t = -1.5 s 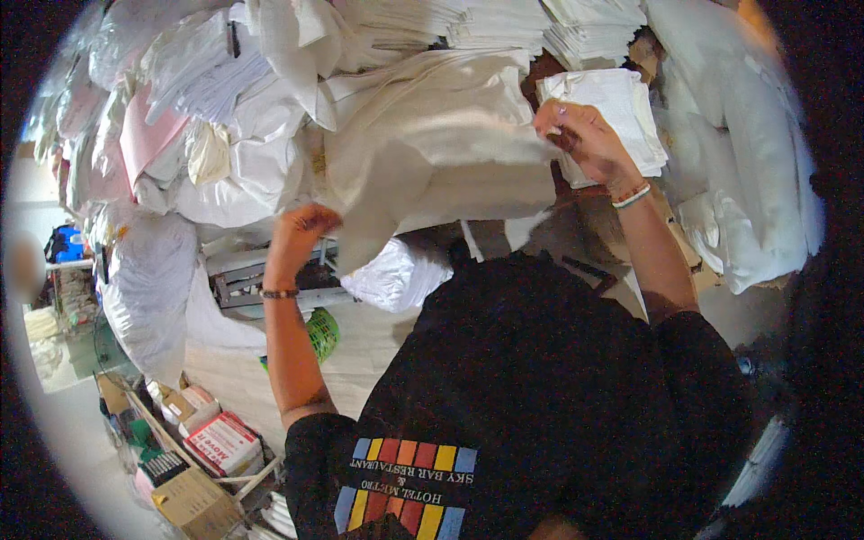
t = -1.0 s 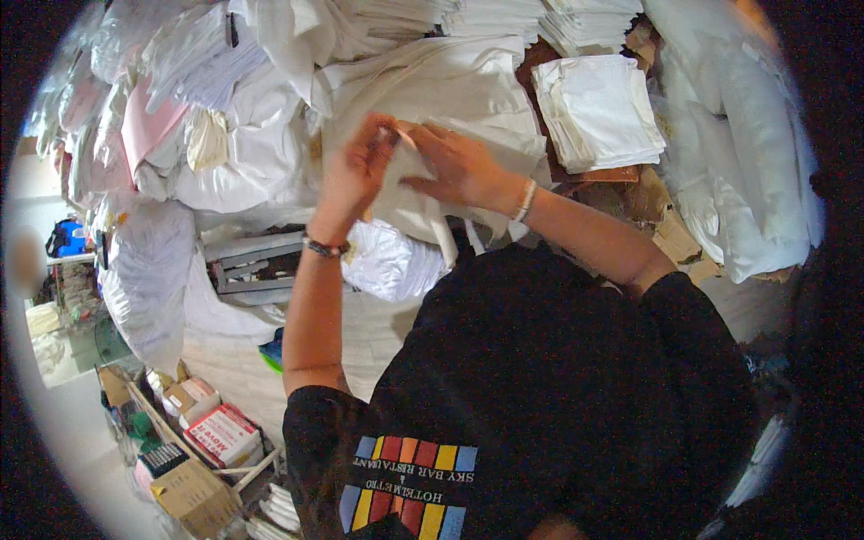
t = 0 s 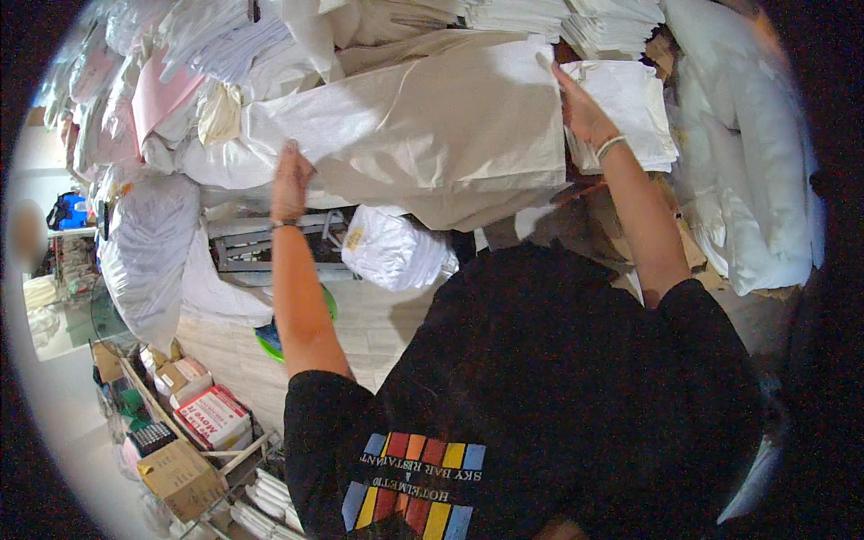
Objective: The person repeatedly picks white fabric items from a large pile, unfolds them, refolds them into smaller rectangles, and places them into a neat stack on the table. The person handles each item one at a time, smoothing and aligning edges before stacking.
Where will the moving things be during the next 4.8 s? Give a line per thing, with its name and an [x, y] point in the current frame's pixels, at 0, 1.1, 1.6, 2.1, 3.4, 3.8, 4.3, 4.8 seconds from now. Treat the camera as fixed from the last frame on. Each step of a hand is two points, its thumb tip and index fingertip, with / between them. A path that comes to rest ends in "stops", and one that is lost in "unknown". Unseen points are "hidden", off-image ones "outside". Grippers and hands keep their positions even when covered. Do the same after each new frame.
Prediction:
white pillowcase: [425, 132] [452, 161] [450, 163] [445, 147] [441, 134] [443, 139] [461, 119] [502, 114]
left hand: [299, 158]/[303, 163] [315, 260]/[329, 235] [347, 228]/[351, 230] [356, 149]/[348, 133] [342, 140]/[325, 131] [365, 201]/[369, 200] [477, 155]/[471, 132] [488, 136]/[454, 102]
right hand: [543, 89]/[533, 85] [579, 240]/[572, 230] [556, 153]/[550, 137] [534, 111]/[519, 104] [524, 72]/[530, 59] [484, 181]/[469, 158] [537, 105]/[506, 119] [545, 117]/[548, 92]

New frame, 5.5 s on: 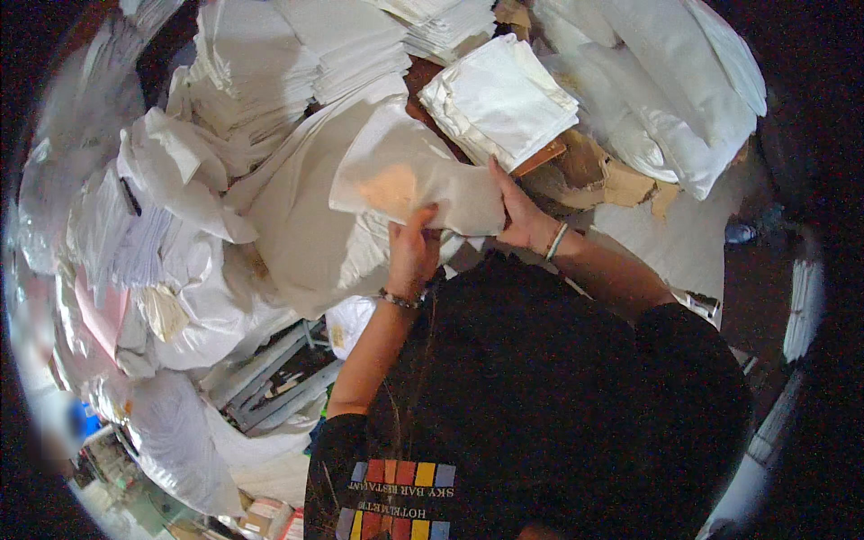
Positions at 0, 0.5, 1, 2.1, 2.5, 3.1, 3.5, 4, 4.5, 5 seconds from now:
white pillowcase: [412, 175] [474, 111] [495, 101] [488, 86] stops
left hand: [423, 209]/[423, 191] [374, 136]/[423, 124] [458, 121]/[432, 84] [513, 141]/[511, 123] [504, 144]/[503, 127] [503, 138]/[507, 117] [508, 154]/[507, 126] [499, 135]/[498, 114] [500, 124]/[497, 113] [501, 123]/[500, 107]
right hand: [482, 164]/[451, 186] [517, 77]/[501, 68] [543, 81]/[551, 52] [547, 125]/[538, 114] [546, 135]/[535, 117] [551, 116]/[540, 103] [548, 128]/[536, 117] [555, 135]/[553, 128] [532, 146]/[523, 147] [534, 115]/[521, 130]

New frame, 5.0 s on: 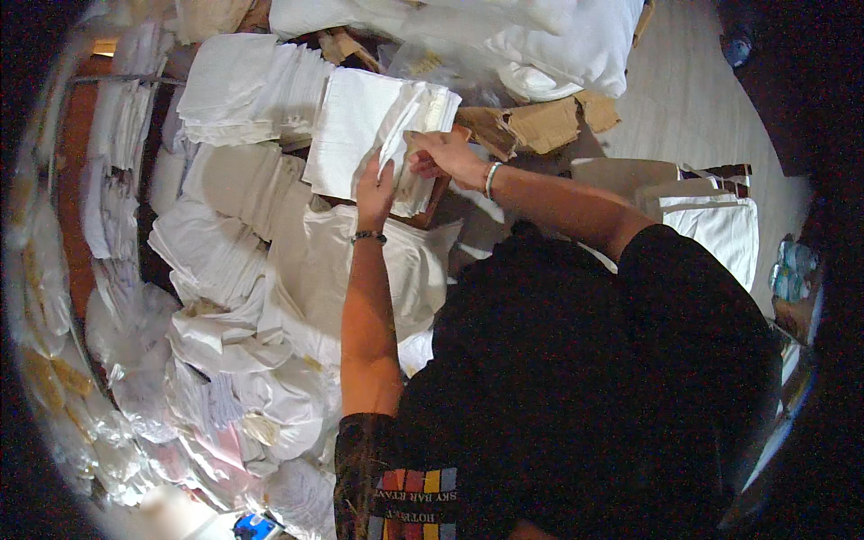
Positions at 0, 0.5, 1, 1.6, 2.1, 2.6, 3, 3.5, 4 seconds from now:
white pillowcase: [344, 277] [344, 277] [344, 277] [344, 277] [353, 283] [352, 294] [334, 314] [345, 315] [337, 302]
left hand: [392, 161]/[385, 145] [407, 186]/[402, 154] [440, 205]/[413, 168] [413, 345]/[410, 341] [449, 282]/[441, 267] [436, 294]/[432, 287] [411, 303]/[395, 301] [422, 365]/[415, 366] [293, 362]/[290, 344]
right hand: [407, 136]/[414, 152] [421, 140]/[408, 112] [410, 152]/[393, 122] [453, 235]/[455, 222] [465, 251]/[464, 242] [455, 266]/[459, 261] [404, 297]/[375, 314] [402, 296]/[395, 299] [389, 223]/[392, 227]

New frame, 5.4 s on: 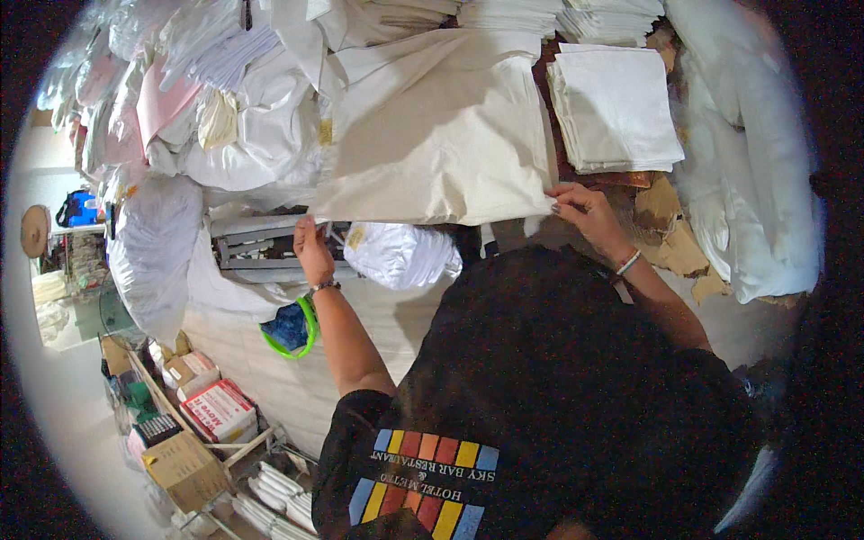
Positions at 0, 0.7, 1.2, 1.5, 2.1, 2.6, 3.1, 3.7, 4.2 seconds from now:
white pillowcase: [439, 142] [447, 158] [467, 163] [475, 147] [457, 135] [456, 135] [483, 132] [565, 127] [564, 149]
left hand: [311, 218]/[310, 213] [325, 265]/[322, 258] [328, 265]/[341, 256] [404, 191]/[424, 171] [334, 155]/[337, 147] [361, 137]/[356, 133] [424, 143]/[420, 124] [436, 192]/[439, 179] [493, 214]/[482, 145]
right hand: [554, 212]/[556, 207] [583, 237]/[581, 227] [593, 214]/[591, 210] [554, 165]/[539, 151] [538, 72]/[537, 65] [512, 62]/[528, 59] [533, 114]/[520, 98] [700, 65]/[701, 41] [636, 60]/[638, 29]

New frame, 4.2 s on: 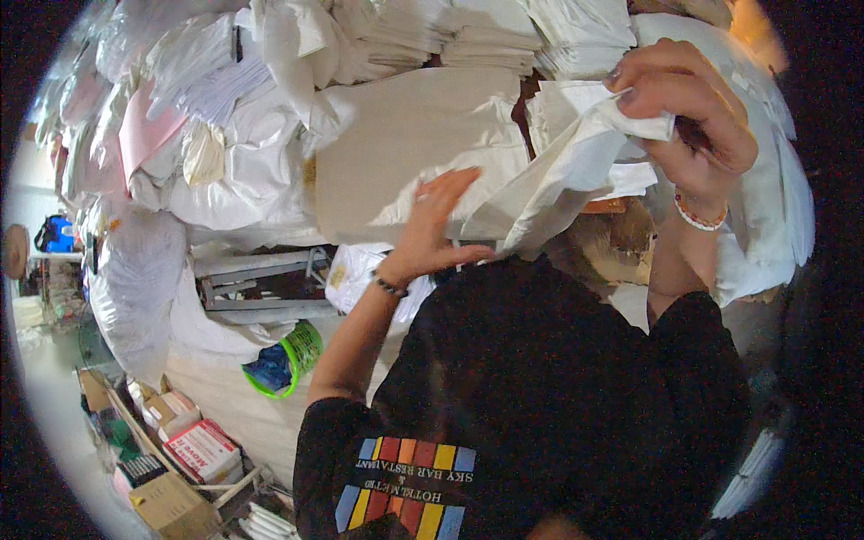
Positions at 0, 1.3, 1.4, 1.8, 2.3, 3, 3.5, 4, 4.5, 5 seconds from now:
white pillowcase: [553, 189] [414, 198] [414, 195] [455, 173] [460, 181] [470, 197] [477, 190] [578, 160] [593, 130] [588, 136]
left hand: [484, 252]/[472, 186] [318, 258]/[311, 252] [317, 251]/[308, 245] [469, 219]/[490, 214] [497, 233]/[508, 206] [414, 181]/[409, 158] [437, 178]/[429, 161] [533, 124]/[529, 121] [566, 163]/[544, 119] [566, 179]/[542, 142]
right hand: [634, 119]/[639, 91] [528, 224]/[514, 218] [527, 226]/[518, 219] [512, 212]/[517, 207] [512, 204]/[511, 203] [510, 216]/[515, 212] [531, 200]/[529, 188] [638, 154]/[626, 144] [629, 142]/[648, 125] [633, 160]/[645, 135]

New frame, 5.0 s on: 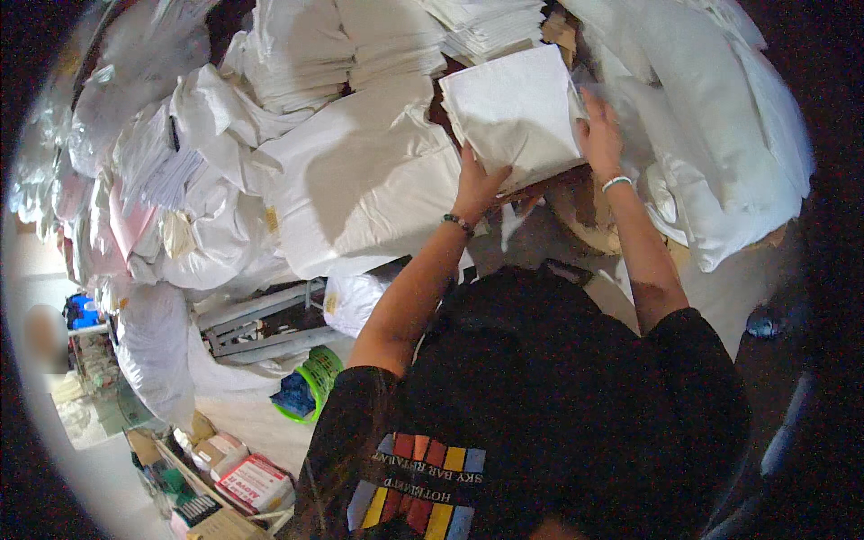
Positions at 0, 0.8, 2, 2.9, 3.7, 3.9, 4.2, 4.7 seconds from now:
white pillowcase: [365, 182] [365, 182] [366, 191] [353, 220] [365, 200] [361, 193] [340, 192] [372, 191]
left hand: [504, 165]/[472, 134] [379, 207]/[373, 188] [381, 248]/[371, 226] [395, 252]/[321, 232] [264, 223]/[272, 213] [268, 189]/[275, 178] [245, 164]/[253, 159] [300, 218]/[311, 214]
right hand: [579, 123]/[584, 92] [493, 215]/[494, 207] [423, 191]/[424, 197] [378, 247]/[358, 238] [415, 186]/[423, 190] [418, 254]/[409, 216] [433, 225]/[440, 215] [451, 163]/[456, 164]

